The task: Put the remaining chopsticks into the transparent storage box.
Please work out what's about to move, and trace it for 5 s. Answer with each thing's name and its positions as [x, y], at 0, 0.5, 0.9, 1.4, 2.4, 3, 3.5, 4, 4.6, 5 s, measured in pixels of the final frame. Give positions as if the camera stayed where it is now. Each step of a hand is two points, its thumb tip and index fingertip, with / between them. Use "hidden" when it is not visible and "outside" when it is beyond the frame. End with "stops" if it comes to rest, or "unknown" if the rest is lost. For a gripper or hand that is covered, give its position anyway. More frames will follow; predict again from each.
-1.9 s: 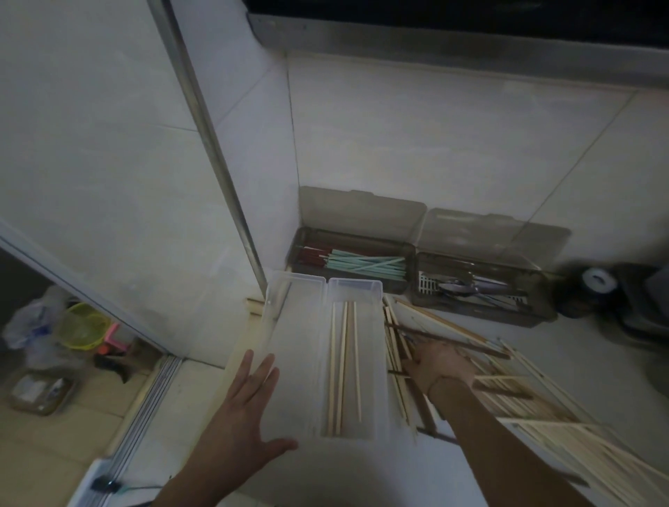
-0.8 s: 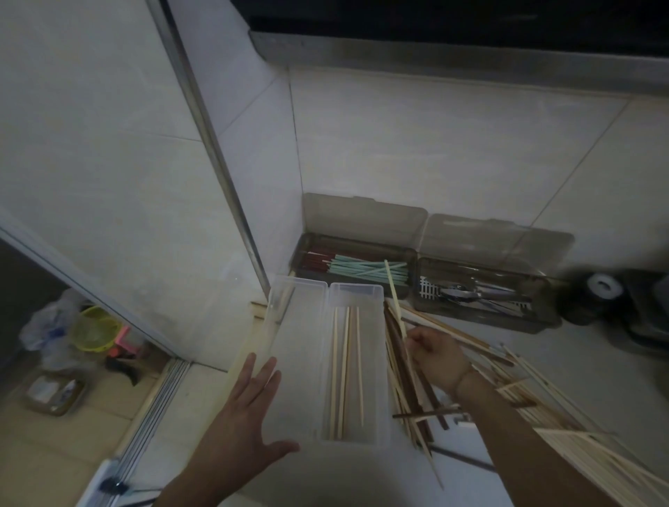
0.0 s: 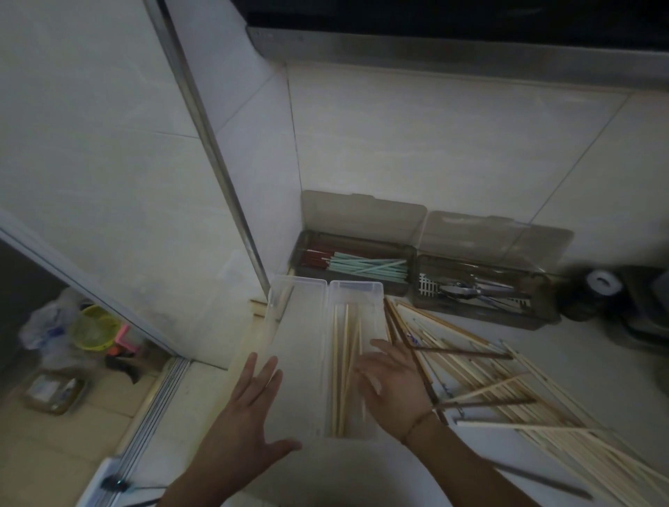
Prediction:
light bamboo chopstick: hidden [415, 426] [430, 436] [406, 352] hidden hidden hidden hidden hidden hidden
light bamboo chopstick: hidden hidden hidden hidden hidden [399, 374] [415, 365] [355, 368] [361, 371] hidden
left hand: [304, 446]/[282, 375] [303, 445]/[282, 374] [302, 447]/[282, 375] [303, 444]/[281, 370] [304, 447]/[280, 371] [306, 449]/[281, 370] [305, 448]/[281, 372] [306, 448]/[282, 365] stops
right hand: [362, 374]/[356, 378] [390, 396]/[411, 407] [406, 388]/[408, 400] [405, 347]/[398, 363] [381, 351]/[375, 352] [405, 384]/[410, 381] [429, 393]/[413, 382] [343, 387]/[354, 385] [403, 388]/[404, 385] [401, 403]/[415, 407]

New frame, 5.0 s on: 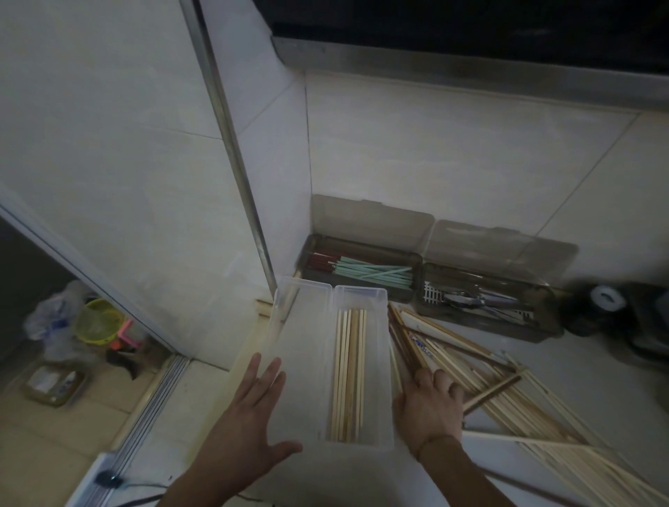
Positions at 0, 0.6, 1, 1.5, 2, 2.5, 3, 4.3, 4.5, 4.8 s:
light bamboo chopstick: [400, 389] [390, 352] [360, 373] hidden hidden hidden hidden hidden hidden hidden
light bamboo chopstick: hidden hidden hidden hidden [399, 381] [407, 346] [364, 369] hidden hidden hidden
light bamboo chopstick: [479, 397] [479, 397] [479, 397] [479, 397] [479, 397] [479, 397] [479, 397] [468, 406] [457, 404] [448, 355]
left hand: [309, 443]/[287, 361] [308, 447]/[286, 365] [309, 444]/[288, 362] [306, 449]/[285, 374] [307, 449]/[286, 368] [306, 447]/[284, 378] stops
right hand: [402, 409]/[415, 413] [385, 374]/[376, 374] [349, 410]/[355, 385] [409, 377]/[405, 371] [407, 421]/[404, 405] [404, 369]/[396, 368] [362, 390]/[355, 375] [489, 401]/[480, 387] [493, 427]/[479, 405] [472, 355]/[464, 353]

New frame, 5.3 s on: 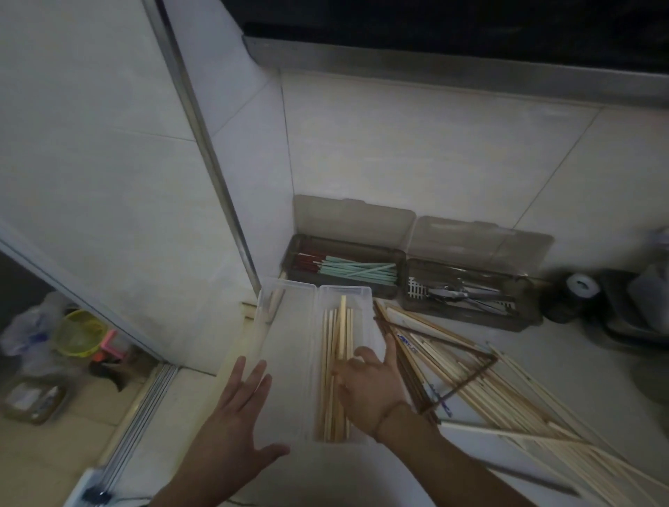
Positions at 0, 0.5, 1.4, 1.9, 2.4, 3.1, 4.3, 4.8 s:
transparent storage box with hinged lid: [315, 364] [315, 364] [315, 364] [315, 364] [315, 364] [315, 364] [316, 379] [315, 378]
light bamboo chopstick: [342, 355] [340, 375] [340, 375] hidden hidden hidden hidden hidden
light bamboo chopstick: [512, 435] [512, 435] [461, 348] [325, 358] [318, 392] hidden hidden hidden
left hand: [292, 452]/[269, 385] [291, 444]/[266, 388] [286, 440]/[265, 389] [269, 448]/[257, 394] [264, 459]/[258, 400] [252, 397]/[234, 372] [271, 358]/[272, 345] [297, 314]/[292, 313]
right hand: [348, 392]/[341, 385] [432, 390]/[417, 386] [469, 355]/[469, 339] [333, 390]/[322, 369] [467, 427]/[463, 409] [628, 504]/[620, 486] [485, 424]/[480, 407] [636, 480]/[627, 461]

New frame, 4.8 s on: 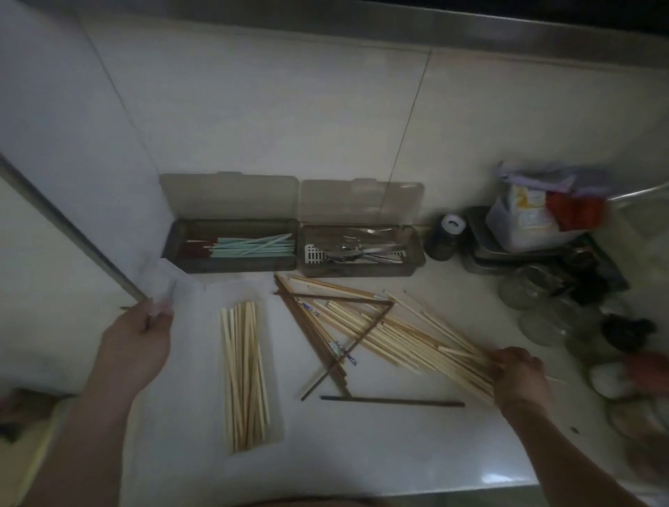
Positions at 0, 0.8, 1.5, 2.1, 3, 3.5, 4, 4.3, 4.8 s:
transparent storage box with hinged lid: [217, 366] [221, 373] [228, 372] [231, 378] [230, 381] stops
light bamboo chopstick: [495, 364] [242, 353] hidden hidden hidden hidden hidden hidden hidden
light bamboo chopstick: hidden [478, 360] [480, 360] [464, 343] [238, 374] hidden hidden hidden hidden
light bamboo chopstick: hidden hidden hidden hidden hidden [439, 320] [443, 321] [410, 285] [256, 365]
left hand: [168, 305]/[169, 305] [150, 322]/[165, 315] [149, 335]/[168, 328] stops
right hand: [502, 373]/[496, 360] [235, 371]/[232, 352] [454, 332]/[450, 324] [467, 336]/[464, 336] [248, 396]/[234, 373] [445, 334]/[443, 333] [452, 339]/[456, 330] [403, 312]/[399, 304] [260, 403]/[255, 391]

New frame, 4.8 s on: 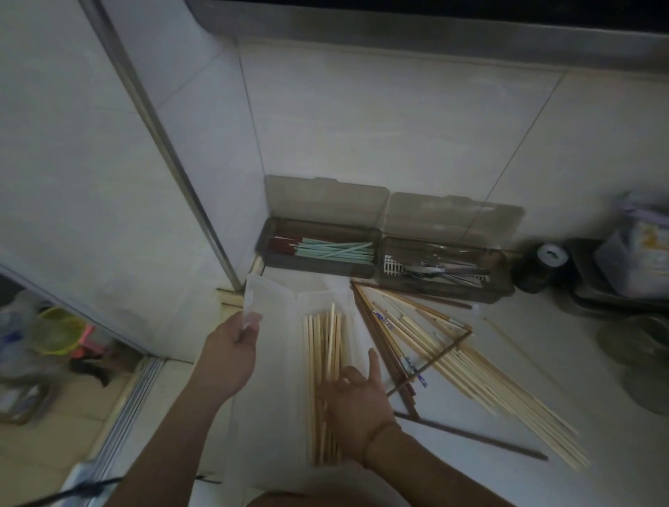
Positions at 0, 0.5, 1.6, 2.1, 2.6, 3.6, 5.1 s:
light bamboo chopstick: [533, 365] [533, 365] [342, 331] [321, 376] [328, 386] stops
light bamboo chopstick: hidden hidden hidden hidden [511, 379] [552, 315] hidden
right hand: [331, 403]/[326, 390] [452, 346]/[446, 343] [336, 375]/[316, 352] [332, 410]/[328, 394] [508, 382]/[508, 372] [575, 349]/[563, 345] [517, 396]/[511, 384]

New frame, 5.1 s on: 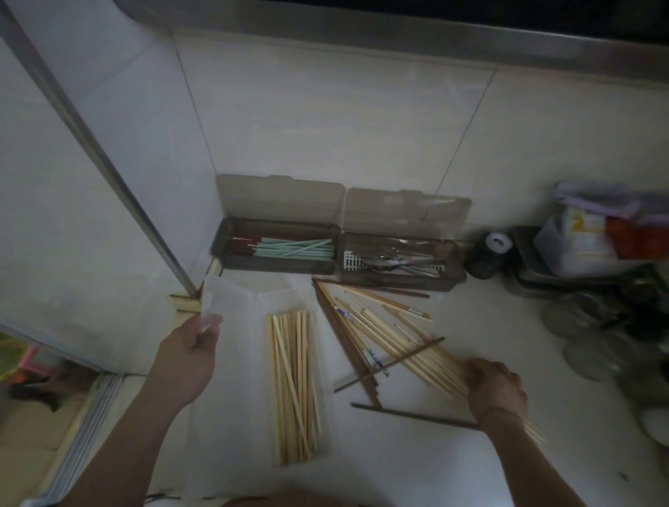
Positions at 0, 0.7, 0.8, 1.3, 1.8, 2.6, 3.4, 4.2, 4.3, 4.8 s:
light bamboo chopstick: [476, 376] [531, 365] [531, 354] [300, 341] [302, 379] hidden hidden hidden hidden hidden
light bamboo chopstick: hidden hidden hidden hidden hidden [486, 382] [298, 320] [304, 383] stops
right hand: [473, 376]/[467, 366] [542, 375]/[538, 376] [536, 364]/[533, 360] [302, 405]/[300, 387] [296, 438]/[294, 405] [501, 393]/[494, 388] [302, 372]/[284, 365] [301, 382]/[289, 375] [364, 349]/[355, 344] [508, 399]/[501, 396]

